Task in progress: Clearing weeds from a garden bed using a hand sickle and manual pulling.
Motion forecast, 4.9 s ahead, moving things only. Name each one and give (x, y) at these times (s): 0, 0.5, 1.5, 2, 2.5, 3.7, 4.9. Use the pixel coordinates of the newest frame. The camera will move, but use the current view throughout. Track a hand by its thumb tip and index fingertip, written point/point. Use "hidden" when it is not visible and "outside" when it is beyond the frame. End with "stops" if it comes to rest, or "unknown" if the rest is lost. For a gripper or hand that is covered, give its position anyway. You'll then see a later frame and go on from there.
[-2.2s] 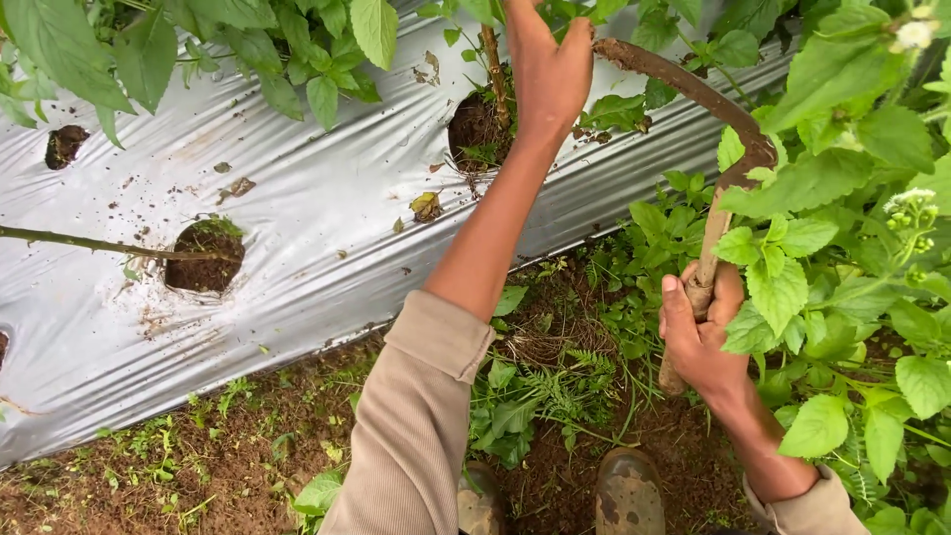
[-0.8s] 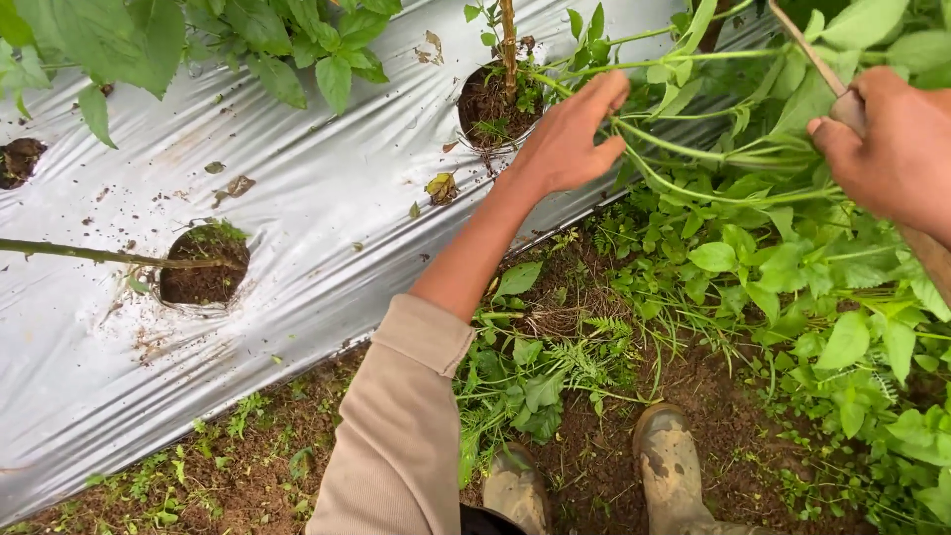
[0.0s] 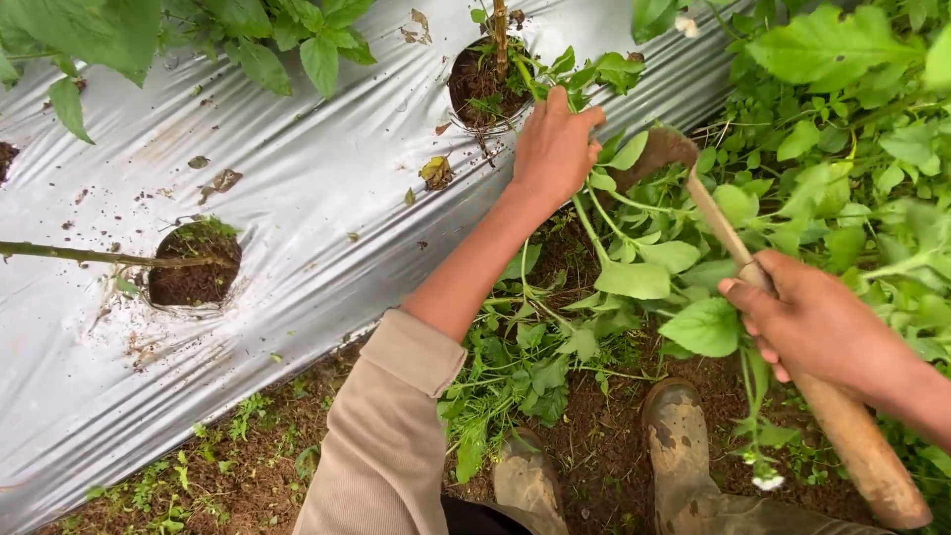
curved sickle with wooden handle: (721, 226) (830, 54) (699, 27) (641, 69) (634, 74) (672, 62) (721, 38)
bunch of long leafy weed stems: (624, 245) (581, 269) (572, 283) (568, 285) (551, 290) (527, 293) (479, 298)
left hand: (593, 149)/(595, 123) (525, 179)/(562, 128) (525, 185)/(512, 177) (527, 189)/(514, 176) (520, 191)/(509, 185) (528, 201)/(509, 184) (501, 200)/(491, 186)
right hand: (728, 293)/(737, 310) (783, 143)/(800, 151) (662, 99)/(667, 107) (652, 129)/(652, 131) (637, 145)/(644, 157) (651, 131)/(650, 117) (670, 102)/(665, 97)

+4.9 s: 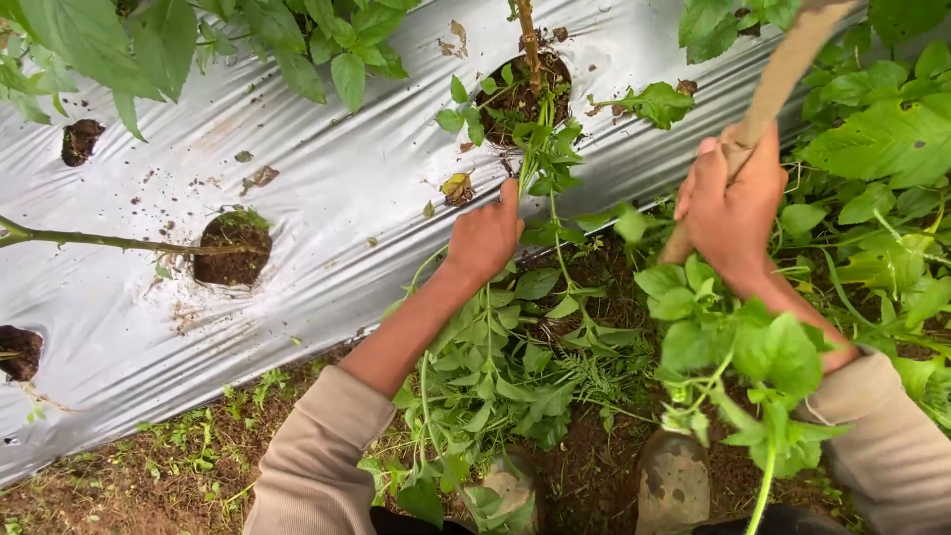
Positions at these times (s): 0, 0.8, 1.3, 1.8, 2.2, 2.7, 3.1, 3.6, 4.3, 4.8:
curved sickle with wooden handle: (776, 86) (715, 98) (746, 103) (650, 132) (689, 120) (751, 122) (796, 122) (678, 112) (751, 88) (795, 90)
bunch of long leafy weed stems: (483, 320) (450, 313) (450, 313) (454, 307) stops
left hand: (520, 224)/(511, 209) (487, 202)/(487, 169) (489, 205)/(489, 169) (488, 207)/(490, 171) stops
right hand: (708, 149)/(703, 144) (683, 167)/(679, 166) (686, 174)/(686, 173) (653, 214)/(647, 214) (660, 213)/(661, 221) (681, 181)/(678, 189) (699, 176)/(702, 158) (679, 185)/(678, 187) (686, 158)/(687, 159) (697, 162)/(705, 129)

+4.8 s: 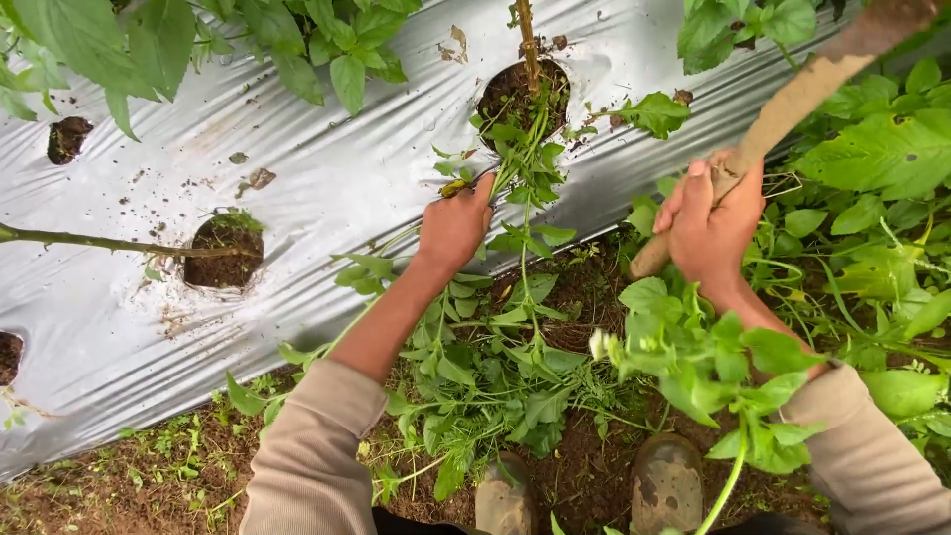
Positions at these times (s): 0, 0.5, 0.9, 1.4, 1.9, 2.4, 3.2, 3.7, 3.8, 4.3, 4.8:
curved sickle with wooden handle: (788, 107) (739, 129) (777, 126) (701, 130) (653, 134) (648, 133) (649, 130) (672, 127) (757, 118) (765, 137) (636, 147)
right hand: (692, 175)/(700, 143) (668, 195)/(671, 191) (682, 183)/(683, 179) (667, 202)/(671, 187) (644, 211)/(644, 210) (638, 206)/(642, 211) (641, 208)/(647, 215) (652, 206)/(651, 201) (678, 183)/(678, 177) (667, 195)/(670, 190) (648, 210)/(651, 194)

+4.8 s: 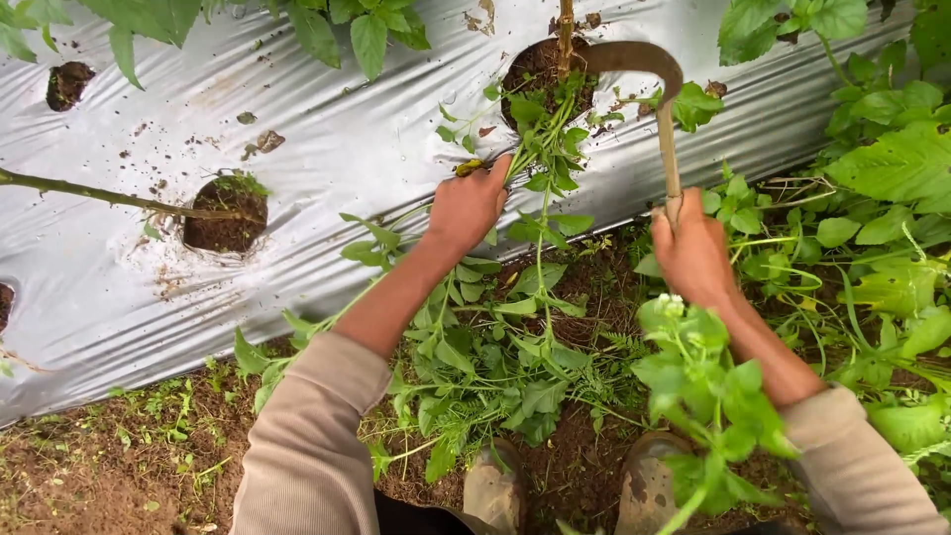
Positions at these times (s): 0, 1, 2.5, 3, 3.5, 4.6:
curved sickle with wooden handle: (667, 134) (754, 114) (663, 131) (661, 133) (674, 130) (817, 102)
bunch of long leafy weed stems: (461, 300) (513, 304) (485, 300) stops
left hand: (500, 194)/(505, 166) (560, 189)/(549, 184) (540, 182)/(528, 170) stops
right hand: (673, 201)/(678, 185) (700, 190)/(699, 192) (661, 209)/(658, 211) (647, 211)/(655, 220) (657, 210)/(656, 215) (721, 167)/(721, 172)

